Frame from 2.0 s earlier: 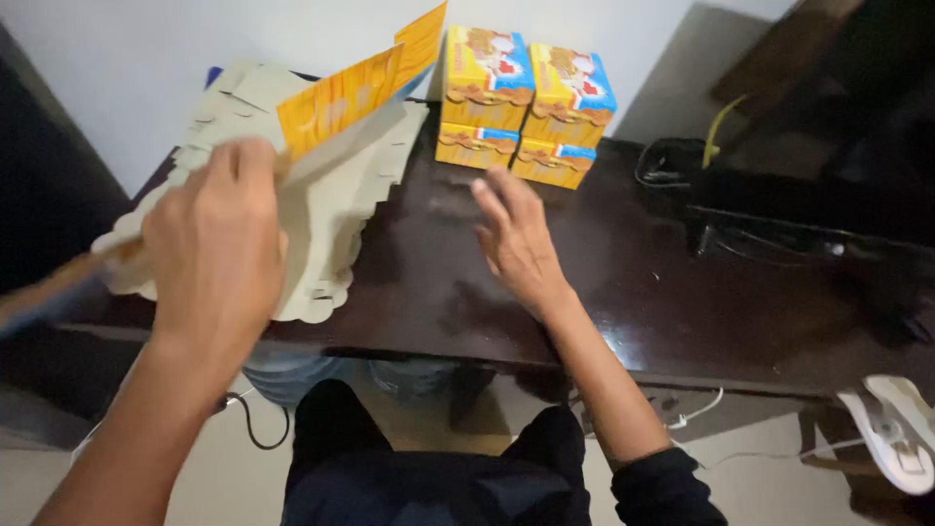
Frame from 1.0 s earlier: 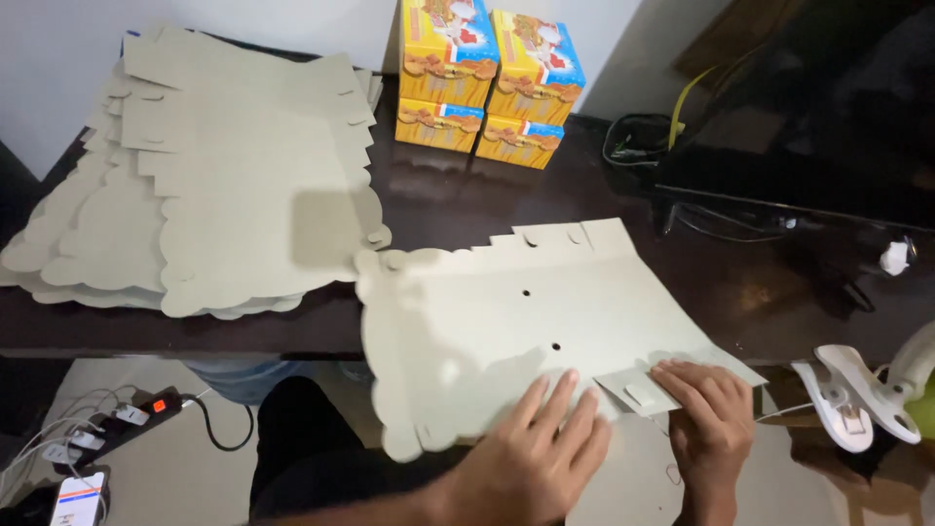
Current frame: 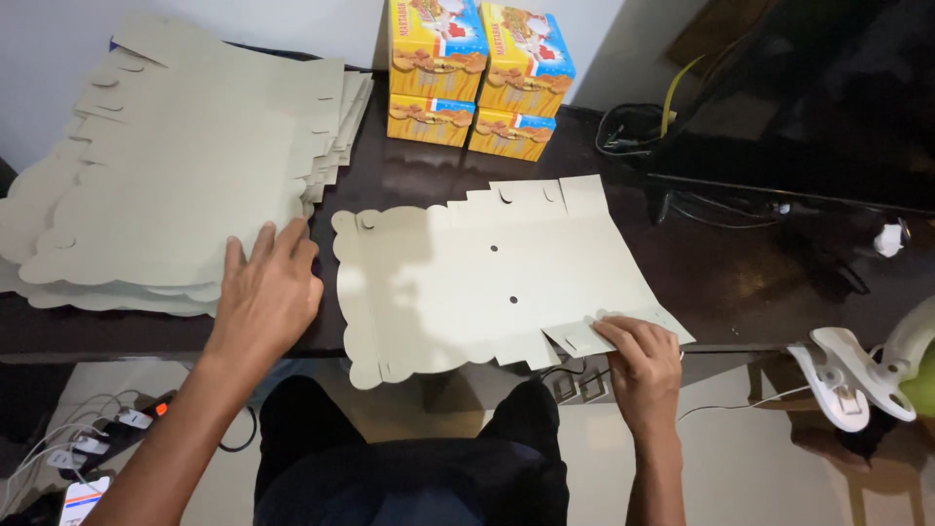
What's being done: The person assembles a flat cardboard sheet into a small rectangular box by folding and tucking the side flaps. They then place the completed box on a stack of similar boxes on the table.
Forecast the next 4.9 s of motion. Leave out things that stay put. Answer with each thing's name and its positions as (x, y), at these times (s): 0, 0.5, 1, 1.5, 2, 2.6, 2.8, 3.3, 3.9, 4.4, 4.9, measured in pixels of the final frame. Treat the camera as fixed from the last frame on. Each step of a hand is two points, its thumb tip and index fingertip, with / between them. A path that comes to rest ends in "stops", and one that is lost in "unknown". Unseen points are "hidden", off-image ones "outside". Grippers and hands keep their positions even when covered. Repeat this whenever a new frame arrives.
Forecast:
yellow and blue foldable cardboard box: (494, 281) (492, 268) (475, 259) (469, 263) (471, 267) (471, 266) (469, 264) (468, 264) (484, 265) (487, 256) (484, 255)
left hand: (301, 275)/(303, 252) (478, 370)/(467, 318) (519, 323)/(522, 319) (518, 325)/(506, 329) (504, 340)/(516, 333) (493, 343)/(514, 336) (501, 346)/(513, 337) (489, 342)/(513, 336) (505, 332)/(519, 335) (561, 375)/(550, 360) (561, 317)/(537, 315)
right hand: (626, 347)/(598, 327) (600, 335)/(586, 322) (574, 364)/(565, 308) (626, 383)/(598, 340) (616, 355)/(620, 354) (623, 349)/(626, 344) (622, 349)/(627, 344) (624, 349)/(627, 344) (625, 374)/(627, 376) (606, 380)/(612, 376) (594, 391)/(592, 392)

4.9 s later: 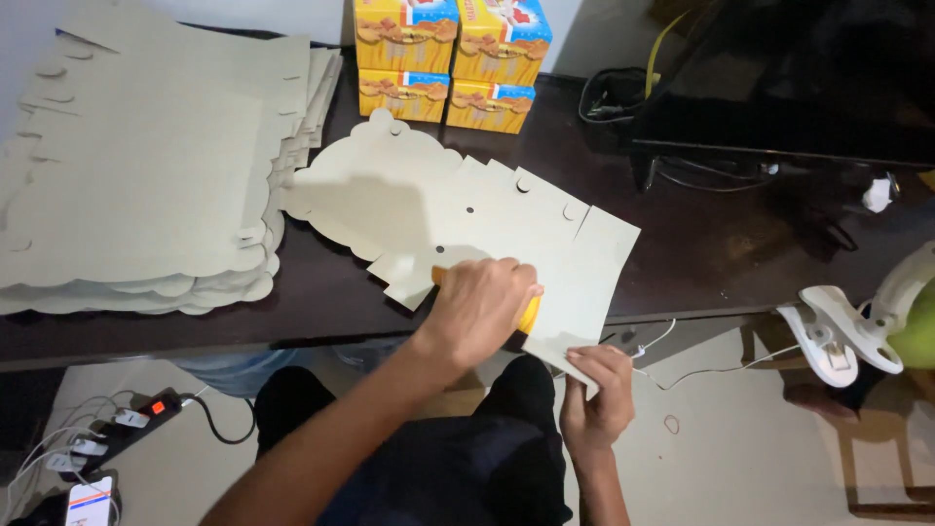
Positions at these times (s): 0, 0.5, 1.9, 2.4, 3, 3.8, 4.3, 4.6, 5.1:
yellow and blue foldable cardboard box: (459, 231) (460, 226) (453, 212) (449, 212) (450, 211) (448, 213) (446, 212) (447, 215) (445, 223)
left hand: (541, 290)/(517, 289) (557, 283)/(541, 288) (544, 269)/(567, 234) (531, 276)/(543, 255) (529, 266)/(549, 268) (540, 264)/(558, 268) (549, 271)/(567, 266) (565, 298)/(568, 261) (552, 301)/(549, 277)
right hand: (576, 362)/(574, 363) (584, 317)/(554, 301) (570, 265)/(564, 232) (494, 342)/(507, 300) (533, 310)/(513, 298) (563, 277)/(558, 269) (570, 269)/(562, 263) (564, 268)/(561, 262) (557, 285)/(566, 282)

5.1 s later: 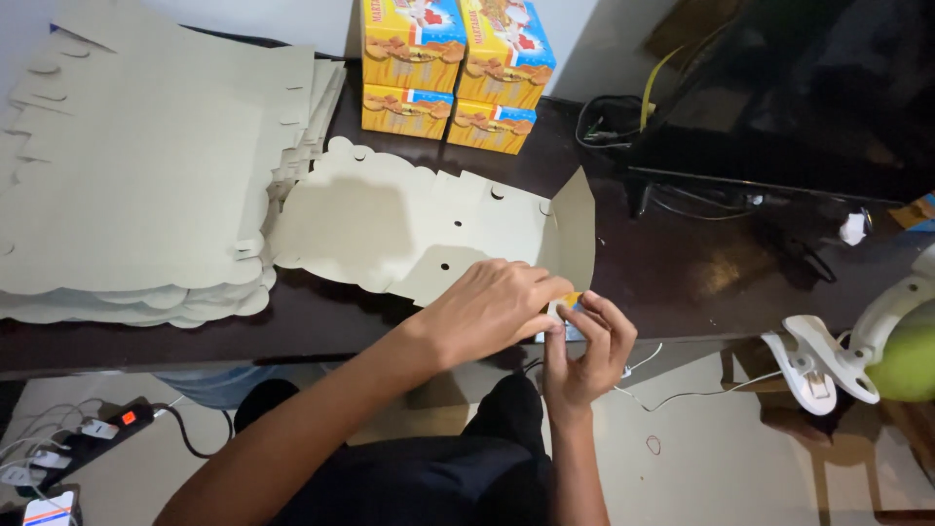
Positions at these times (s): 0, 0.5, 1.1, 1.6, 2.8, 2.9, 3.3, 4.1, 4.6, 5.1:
yellow and blue foldable cardboard box: (447, 243) (445, 248) (450, 253) (470, 286) (468, 258) (457, 262) (445, 266) (503, 277) stops
left hand: (552, 325)/(550, 301) (545, 327)/(537, 308) (530, 319)/(547, 327) (508, 378)/(499, 400) (347, 242)/(386, 239) (310, 257)/(370, 209) (454, 400)/(433, 398) (473, 308)/(460, 314) (461, 327)/(475, 310) (452, 333)/(475, 320)
right hand: (556, 309)/(566, 306) (536, 332)/(580, 300) (579, 328)/(598, 282) (635, 312)/(668, 272) (540, 389)/(540, 380) (510, 399)/(506, 389) (456, 459)/(451, 388) (504, 370)/(472, 359) (476, 356)/(467, 347) (471, 357)/(464, 345)

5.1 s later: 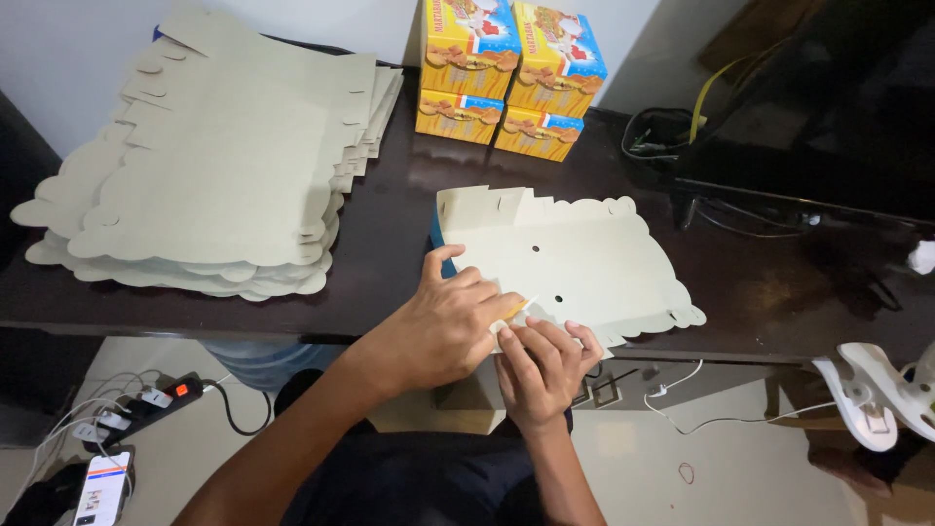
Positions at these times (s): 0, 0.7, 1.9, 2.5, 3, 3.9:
yellow and blue foldable cardboard box: (548, 273) (547, 269) (516, 241) (520, 268) (511, 264) (503, 263)
left hand: (491, 322)/(513, 311) (499, 330)/(529, 318) (460, 282)/(452, 288) (451, 336)/(493, 292) (500, 326)/(492, 329) (583, 363)/(576, 343)
right hand: (508, 346)/(502, 334) (509, 337)/(503, 332) (538, 330)/(572, 286) (569, 326)/(563, 327) (568, 327)/(559, 320) (466, 347)/(460, 315)

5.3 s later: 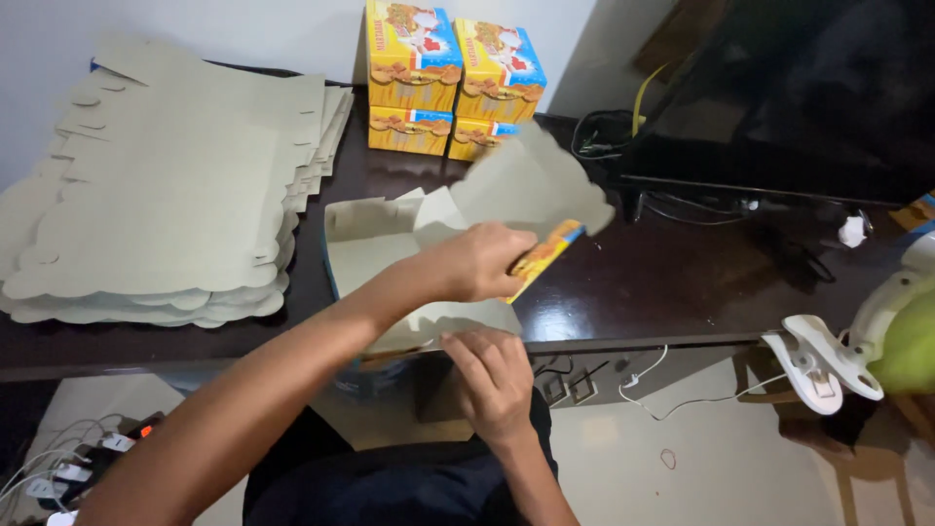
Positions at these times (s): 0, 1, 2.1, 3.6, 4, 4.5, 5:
yellow and blue foldable cardboard box: (460, 256) (444, 244) (429, 259) (412, 255) (411, 256) (438, 267) (449, 258)
left hand: (523, 283)/(514, 269) (499, 294)/(495, 274) (497, 286)/(497, 284) (463, 338)/(458, 319) (453, 333)/(455, 313) (450, 340)/(452, 339) (516, 336)/(498, 329)
right hand: (472, 361)/(444, 338) (464, 336)/(445, 332) (460, 336)/(441, 329) (472, 335)/(480, 337) (464, 335)/(508, 327) (489, 347)/(517, 314) (504, 316)/(538, 281)

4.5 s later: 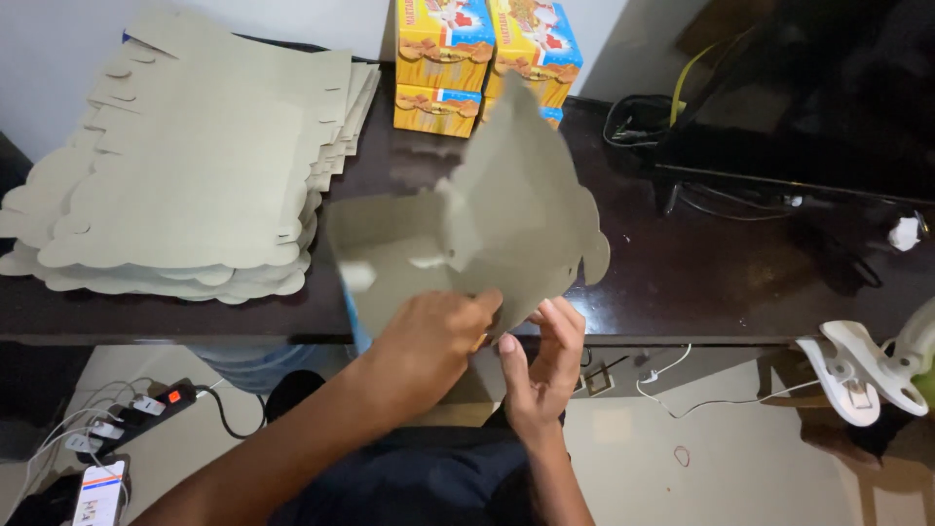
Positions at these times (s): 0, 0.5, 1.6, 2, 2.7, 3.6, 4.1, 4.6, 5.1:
yellow and blue foldable cardboard box: (465, 256) (476, 246) (458, 236) (460, 241) (460, 224) (465, 228) (463, 230) (457, 241) (459, 245)
left hand: (473, 331)/(475, 329) (542, 331)/(524, 322) (521, 238)/(525, 259) (510, 242)/(496, 259) (534, 263)/(528, 261) (558, 261)/(549, 256) (556, 260)/(550, 256) (561, 261)/(551, 256) (558, 261)/(540, 250)
right hand: (513, 341)/(545, 308) (530, 309)/(567, 275) (534, 282)/(543, 264) (532, 273)/(536, 258) (556, 261)/(559, 254) (564, 257)/(573, 256) (559, 255)/(569, 259) (551, 261)/(566, 257) (550, 268)/(564, 263)

